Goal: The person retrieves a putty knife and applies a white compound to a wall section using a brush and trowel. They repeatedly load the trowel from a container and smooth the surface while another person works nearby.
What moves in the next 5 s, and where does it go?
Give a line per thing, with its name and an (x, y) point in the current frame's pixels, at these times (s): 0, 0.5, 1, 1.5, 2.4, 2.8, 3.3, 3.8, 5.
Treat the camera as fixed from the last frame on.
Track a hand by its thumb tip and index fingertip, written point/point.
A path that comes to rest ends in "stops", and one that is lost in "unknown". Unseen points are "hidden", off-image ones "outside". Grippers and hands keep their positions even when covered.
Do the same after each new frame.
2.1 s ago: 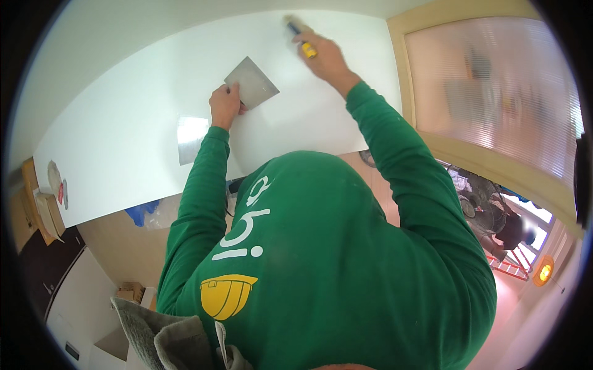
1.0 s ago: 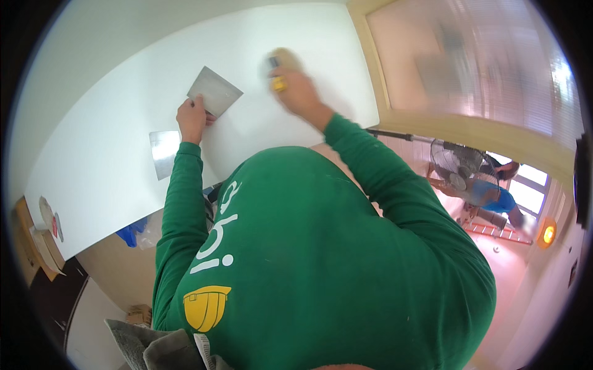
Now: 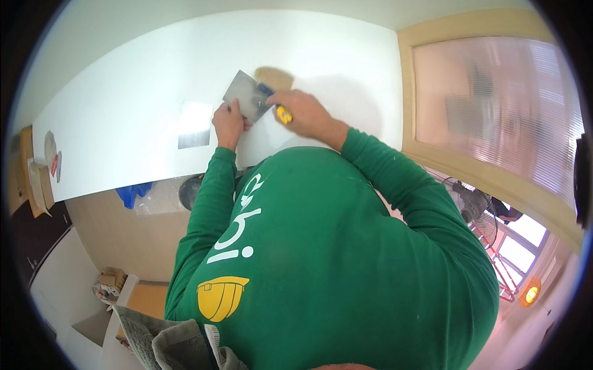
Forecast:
paintbrush with blue and yellow handle: (270, 92) (275, 103) (360, 86) (313, 152) (252, 343) (257, 348) (240, 339) (260, 147) (257, 233)
flat metal putty scraper: (246, 95) (246, 103) (243, 158) (246, 272) (256, 346) (260, 350) (262, 349) (234, 301) (246, 263)
left hand: (237, 97)/(240, 111) (235, 105)/(240, 116) (226, 171)/(230, 167) (241, 274)/(244, 267) (257, 340)/(260, 336) (260, 344)/(261, 339) (267, 345)/(266, 343) (231, 302)/(237, 295) (230, 276)/(228, 263)
right hand: (282, 106)/(277, 96) (289, 112)/(281, 100) (373, 83)/(361, 74) (333, 137)/(319, 129) (251, 338)/(245, 334) (250, 345)/(248, 343) (235, 331)/(229, 327) (267, 129)/(261, 123) (257, 215)/(246, 213)

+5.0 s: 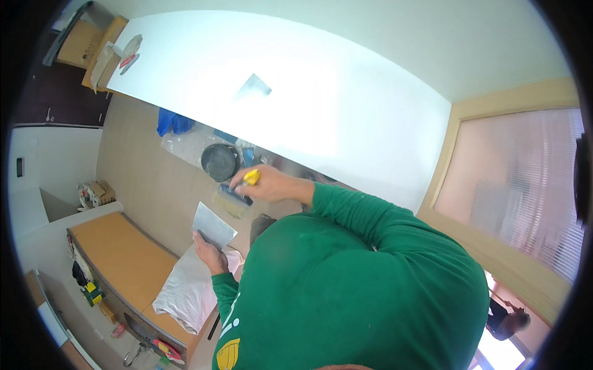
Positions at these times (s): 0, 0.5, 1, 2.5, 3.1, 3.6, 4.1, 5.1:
paintbrush with blue and yellow handle: (236, 194) (324, 129) (317, 128) stops
flat metal putty scraper: (213, 227) (227, 165) (221, 97) (228, 93) stops
small dark piece of sandpaper: hidden hidden hidden hidden (258, 82) (271, 33) (276, 27) (318, 35)
left hand: (193, 232)/(200, 224) (213, 164)/(221, 161) (216, 106)/(223, 105) (259, 160)/(252, 159) (230, 96)/(230, 97) (188, 87)/(177, 79) stops
right hand: (246, 186)/(240, 181) (355, 123)/(348, 128) (286, 128)/(294, 121) (283, 138)/(288, 134) (256, 84)/(257, 96) (275, 37)/(274, 29) (282, 31)/(283, 28) (321, 39)/(323, 37)

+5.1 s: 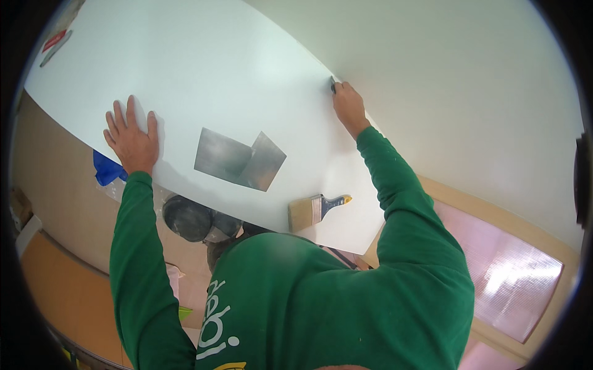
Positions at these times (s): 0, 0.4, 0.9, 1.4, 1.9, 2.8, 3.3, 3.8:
small dark piece of sandpaper: (334, 85) (313, 66) (318, 69) (323, 73) (334, 87) (291, 95) (311, 73) (321, 75)
right hand: (336, 93)/(337, 91) (317, 77)/(319, 75) unknown

